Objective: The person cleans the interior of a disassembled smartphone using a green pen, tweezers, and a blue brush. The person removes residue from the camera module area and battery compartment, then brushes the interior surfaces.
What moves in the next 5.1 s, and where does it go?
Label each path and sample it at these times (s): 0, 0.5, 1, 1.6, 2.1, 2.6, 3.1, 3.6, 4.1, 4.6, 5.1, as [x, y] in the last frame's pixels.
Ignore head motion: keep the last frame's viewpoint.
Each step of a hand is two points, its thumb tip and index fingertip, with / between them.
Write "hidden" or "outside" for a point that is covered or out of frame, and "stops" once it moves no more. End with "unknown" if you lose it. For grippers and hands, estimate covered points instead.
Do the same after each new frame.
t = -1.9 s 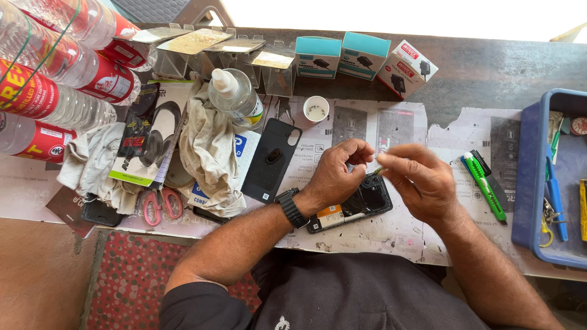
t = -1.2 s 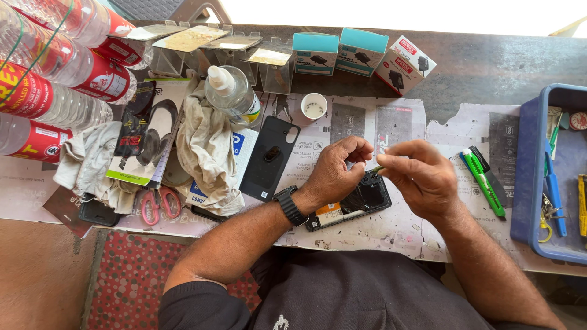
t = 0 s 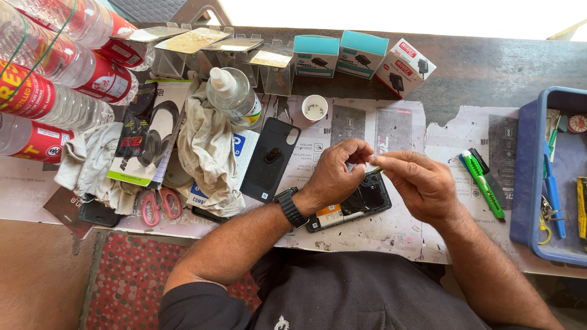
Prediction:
green pen-like screwdriver: [375, 171] [375, 172] [377, 174] [380, 172] [405, 165] [422, 161] [420, 164] [399, 176] [405, 177] [395, 182] [395, 181]
left hand: [361, 165]/[371, 155] [361, 166]/[370, 154] [358, 170]/[365, 160] [361, 170]/[373, 157] [363, 174]/[375, 165] [349, 154]/[356, 149] [314, 119]/[318, 112] [369, 203]/[368, 176] [369, 205]/[365, 180] stops
right hand: [382, 173]/[377, 161] [381, 174]/[378, 160] [380, 176]/[380, 163] [385, 173]/[385, 161] [410, 170]/[417, 151] [435, 163]/[451, 145] [432, 163]/[444, 147] [398, 179]/[409, 164] [402, 177]/[410, 166] [395, 187]/[408, 166] [395, 187]/[409, 166]

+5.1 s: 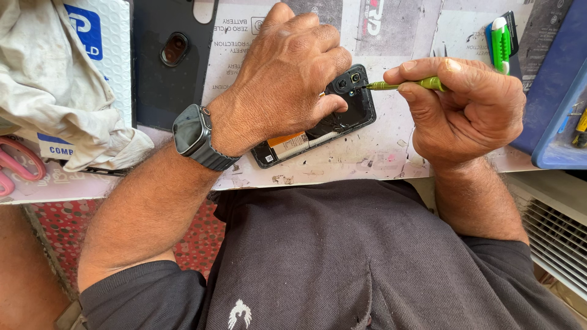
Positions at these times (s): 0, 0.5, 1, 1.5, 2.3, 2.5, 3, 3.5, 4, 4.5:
green pen-like screwdriver: [406, 84] [377, 92] [373, 99] hidden hidden hidden hidden [376, 81] [388, 86] [378, 88]
left hand: [346, 108]/[342, 68] [342, 109]/[337, 72] [353, 111]/[365, 61] [369, 90]/[363, 77] [379, 99]/[380, 74] [376, 90]/[369, 70] [381, 90]/[372, 78] [375, 93]/[378, 66] [346, 60]/[375, 33] [328, 76]/[344, 60]
right hand: [403, 93]/[446, 56] [377, 106]/[402, 90] [371, 114]/[388, 95] [358, 106]/[373, 89] [368, 104]/[377, 87] [363, 112]/[367, 96] [373, 105]/[376, 87] [382, 92]/[385, 77] [389, 88]/[396, 66] [385, 96]/[394, 79]

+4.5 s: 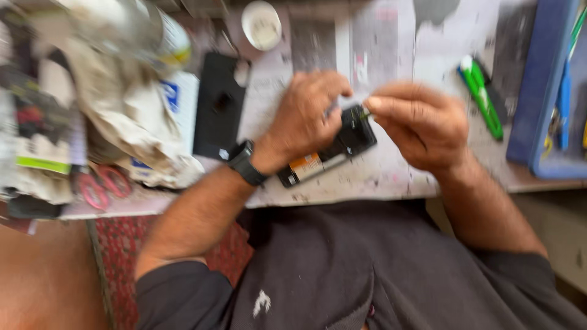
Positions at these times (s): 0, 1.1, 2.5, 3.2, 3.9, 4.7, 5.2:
green pen-like screwdriver: [365, 113] [367, 111] hidden [366, 112] [379, 104] [404, 104] [410, 107]
left hand: [334, 111]/[344, 98] [336, 108]/[353, 104] [338, 107]/[352, 105] [338, 109]/[352, 107] [341, 113]/[357, 105] [365, 90]/[366, 86] [357, 96]/[359, 94]
right hand: [373, 119]/[374, 105] [366, 116]/[371, 102] [372, 118]/[371, 103] [369, 116]/[373, 103] [392, 101]/[395, 87] [417, 97]/[427, 81] [419, 99]/[431, 84]

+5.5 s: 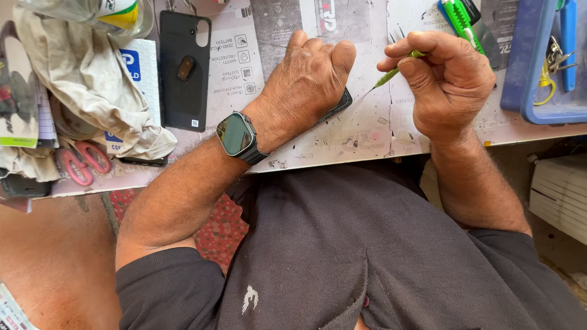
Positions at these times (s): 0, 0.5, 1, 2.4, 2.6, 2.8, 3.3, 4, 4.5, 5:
opened black smartphone: [337, 106] [337, 106] [337, 106] [337, 106] [337, 106] [337, 106] [337, 106] [306, 82] [319, 50] [320, 54]
green pen-like screwdriver: [392, 74] [389, 72] [406, 64] outside outside outside [434, 21] [463, 45] stops
left hand: [342, 59]/[338, 66] [343, 57]/[339, 64] [318, 46]/[312, 23] [290, 77]/[297, 68] [286, 76]/[291, 67] [305, 96]/[287, 67] [322, 117]/[296, 46] [316, 105]/[296, 66] [316, 55]/[317, 43] [310, 85]/[325, 30]
right hand: [406, 61]/[414, 40] [407, 62]/[416, 40] [420, 53]/[433, 25] outside outside outside [421, 34]/[443, 30] [374, 75]/[389, 56] [349, 83]/[340, 53] [341, 81]/[346, 27]

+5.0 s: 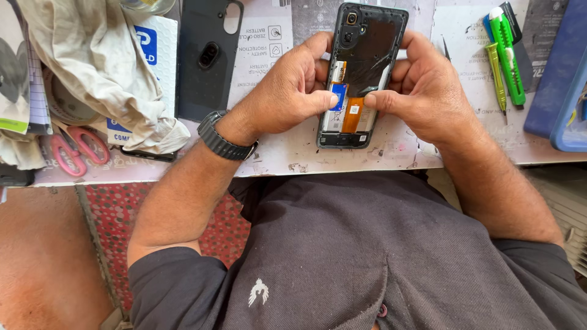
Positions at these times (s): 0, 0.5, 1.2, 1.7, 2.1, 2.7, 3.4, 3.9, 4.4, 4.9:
opened black smartphone: [361, 76] [360, 75] [363, 83] [366, 78] [364, 76] [360, 75] [355, 53] [362, 52] [373, 85] [373, 82]
left hand: [334, 99]/[356, 45] [334, 95]/[348, 41] [336, 99]/[356, 49] [340, 96]/[356, 49] [339, 84]/[348, 44] [336, 81]/[342, 78] [334, 54]/[337, 25] [333, 57]/outside [321, 50]/[326, 19] [322, 50]/[326, 21]
right hand: [366, 99]/[376, 43] [370, 90]/[400, 30] [402, 43]/[413, 48] [431, 23]/[440, 17] [386, 73]/[376, 58] [388, 72]/[380, 52] [388, 92]/[354, 49] [392, 59]/[361, 47] [371, 64]/[336, 92] [371, 73]/[341, 96]

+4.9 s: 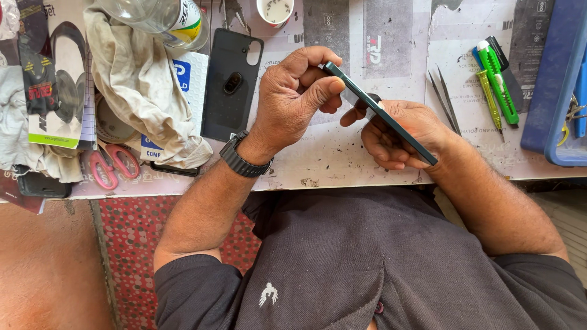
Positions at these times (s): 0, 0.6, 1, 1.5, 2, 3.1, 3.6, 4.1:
opened black smartphone: [380, 113] [365, 111] [376, 103] [373, 102] [372, 102] [393, 89] [396, 100] [333, 110]
dark metal tweezers: [445, 101] [445, 101] [445, 101] [445, 101] [445, 101] [445, 101] [445, 101] [427, 84]
left hand: [336, 87]/[339, 62] [335, 79]/[341, 57] [331, 77]/[343, 56] [331, 78]/[341, 55] [330, 80]/[341, 55] [330, 82]/[322, 90] [364, 105]/[369, 67] [318, 100]/[328, 79]
right hand: [378, 105]/[350, 124] [405, 111]/[345, 95] [415, 93]/[351, 105] [416, 91]/[355, 103] [416, 93]/[354, 102] [442, 90]/[372, 94] [437, 91]/[373, 92] [414, 116]/[432, 108]

